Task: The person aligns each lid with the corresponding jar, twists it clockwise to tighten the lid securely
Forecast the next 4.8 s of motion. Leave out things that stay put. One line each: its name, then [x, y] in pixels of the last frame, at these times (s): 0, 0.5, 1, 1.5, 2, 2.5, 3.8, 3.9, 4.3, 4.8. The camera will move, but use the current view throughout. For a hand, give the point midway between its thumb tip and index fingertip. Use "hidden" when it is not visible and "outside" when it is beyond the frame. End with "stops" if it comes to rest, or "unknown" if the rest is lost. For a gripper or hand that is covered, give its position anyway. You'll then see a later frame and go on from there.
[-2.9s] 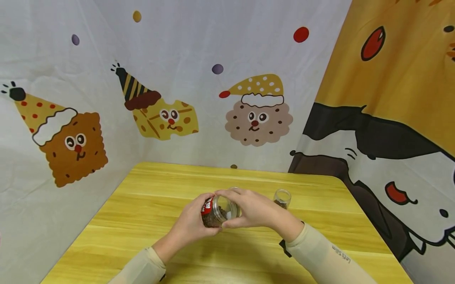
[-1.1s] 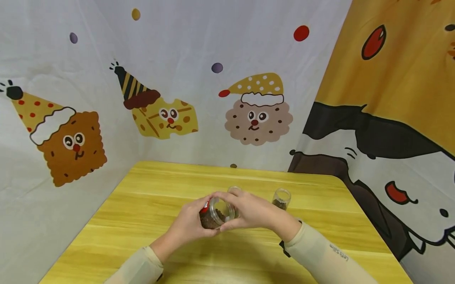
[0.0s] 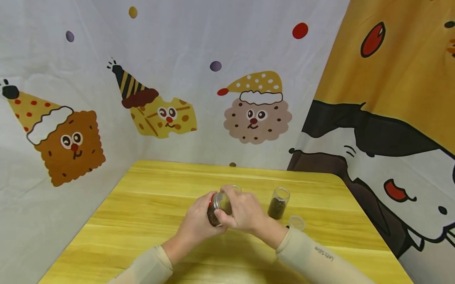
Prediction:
right hand: [220, 200] [216, 199] [215, 211] [217, 205] [217, 197] [220, 200] [220, 206] stops

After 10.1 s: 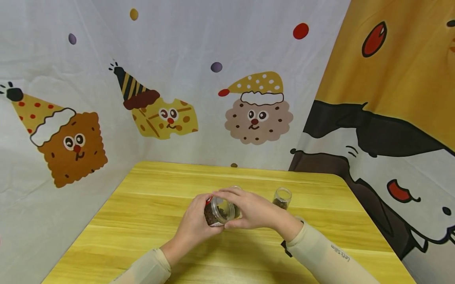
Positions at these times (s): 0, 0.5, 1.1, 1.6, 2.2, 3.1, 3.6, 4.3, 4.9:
wide clear jar with red label: [216, 211] [217, 212] [217, 212] [218, 212] [216, 209] [204, 207] [192, 198] [187, 188] [185, 186]
wide clear lid: [223, 208] [224, 209] [224, 208] [224, 208] [221, 204] [204, 201] [191, 190] [187, 180] [184, 178]
left hand: [220, 211] [220, 212] [220, 213] [220, 213] [218, 208] [207, 206] [194, 193] [187, 185] [187, 184]
right hand: [220, 211] [219, 211] [217, 209] [217, 208] [218, 204] [227, 206] [229, 211] [236, 217] [240, 218]

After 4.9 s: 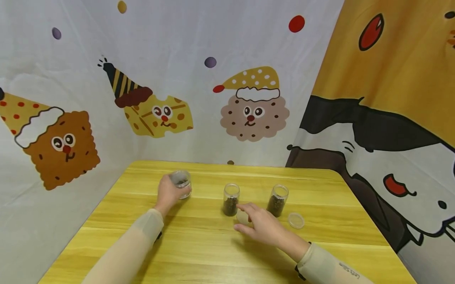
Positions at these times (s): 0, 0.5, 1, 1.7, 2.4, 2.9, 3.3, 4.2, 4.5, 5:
slim clear jar with dark contents: [231, 200] [231, 200] [231, 200] [232, 198] [231, 199] [220, 193] [221, 197] stops
small translucent lid: [242, 217] [242, 217] [242, 217] [244, 215] [243, 216] [242, 187] [233, 186] [236, 191] stops
left hand: [183, 183] [183, 182] [205, 182] [231, 200] [237, 204] [224, 196] [224, 199] stops
right hand: [237, 217] [239, 217] [248, 211] [242, 215] [242, 218] [238, 186] [231, 186] [231, 193] stops

